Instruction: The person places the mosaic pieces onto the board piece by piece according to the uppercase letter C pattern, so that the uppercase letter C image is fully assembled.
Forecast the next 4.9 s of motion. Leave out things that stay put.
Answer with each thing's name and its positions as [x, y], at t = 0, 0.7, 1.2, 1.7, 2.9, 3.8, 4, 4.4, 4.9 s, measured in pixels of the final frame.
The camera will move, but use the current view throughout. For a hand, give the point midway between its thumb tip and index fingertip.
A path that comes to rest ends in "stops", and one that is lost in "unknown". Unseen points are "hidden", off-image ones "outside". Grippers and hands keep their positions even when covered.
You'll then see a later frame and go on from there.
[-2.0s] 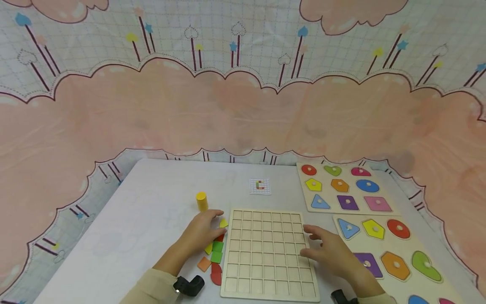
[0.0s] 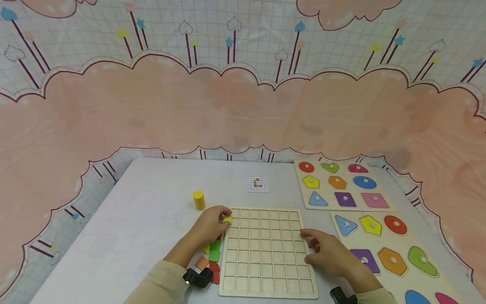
yellow trapezoid tile: [227, 220] [251, 222] stops
left hand: [226, 219] [249, 222] [251, 222] [252, 222] [248, 224] [212, 236] [211, 239] [210, 234] [210, 234]

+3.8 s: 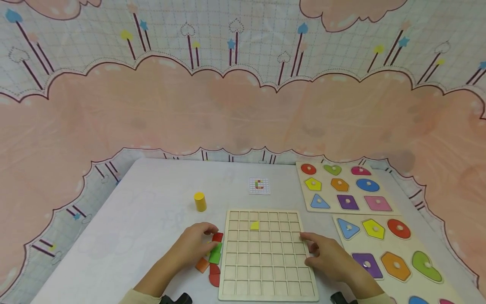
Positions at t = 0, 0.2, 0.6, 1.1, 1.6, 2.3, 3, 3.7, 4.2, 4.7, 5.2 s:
red square tile: [218, 237] [218, 237] [218, 237] [218, 237] [216, 234] [224, 231] [245, 227] [259, 226] [261, 225] stops
left hand: [214, 238] [212, 241] [211, 236] [211, 236] [209, 235] [217, 229] [239, 227] [253, 224] [254, 224] stops

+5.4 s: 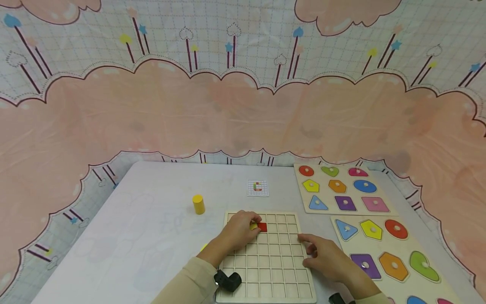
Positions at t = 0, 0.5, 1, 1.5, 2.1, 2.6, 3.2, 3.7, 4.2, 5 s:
yellow trapezoid tile: [204, 247] [204, 247] [204, 247] [204, 247] [204, 247] [204, 247] [203, 252] [201, 252] [202, 252] [220, 238]
left hand: [255, 226] [256, 226] [253, 225] [228, 229] [212, 236] [208, 243] [199, 249] [195, 251] [196, 252] [215, 237]

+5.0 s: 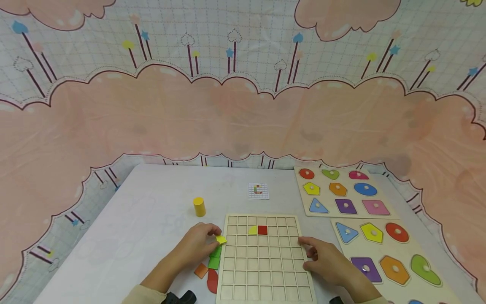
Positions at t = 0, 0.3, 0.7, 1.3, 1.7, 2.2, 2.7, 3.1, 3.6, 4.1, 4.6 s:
yellow trapezoid tile: [221, 240] [234, 234] [247, 230] [258, 228] [264, 230] [268, 231] stops
left hand: [215, 239] [228, 233] [240, 228] [252, 227] [257, 229] [262, 229] [265, 230] [266, 230] [265, 230] [263, 229] [247, 229]

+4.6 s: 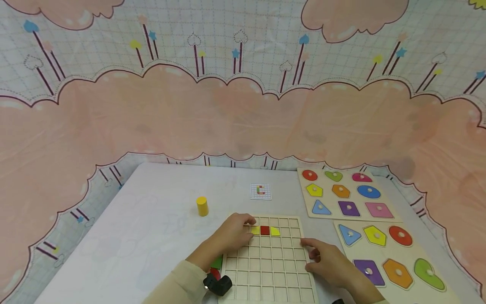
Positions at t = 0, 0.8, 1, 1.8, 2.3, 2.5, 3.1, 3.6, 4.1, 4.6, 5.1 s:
green square tile: [217, 251] [217, 251] [217, 251] [218, 251] [217, 248] [217, 246] [222, 239] [235, 237] [244, 239] [251, 241] [253, 240]
left hand: [250, 229] [219, 237] [213, 243] [211, 251] [211, 248] [210, 247] [215, 238] [228, 235] [237, 237] [243, 239] [246, 238]

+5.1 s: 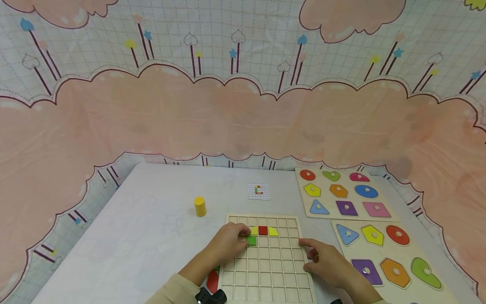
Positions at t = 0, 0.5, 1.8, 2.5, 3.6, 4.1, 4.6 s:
green square tile: [215, 265] [215, 265] [215, 265] [215, 265] [215, 264] [214, 259] [214, 255]
left hand: [244, 238] [245, 238] [230, 240] [211, 251] [209, 260] [208, 257] [209, 254]

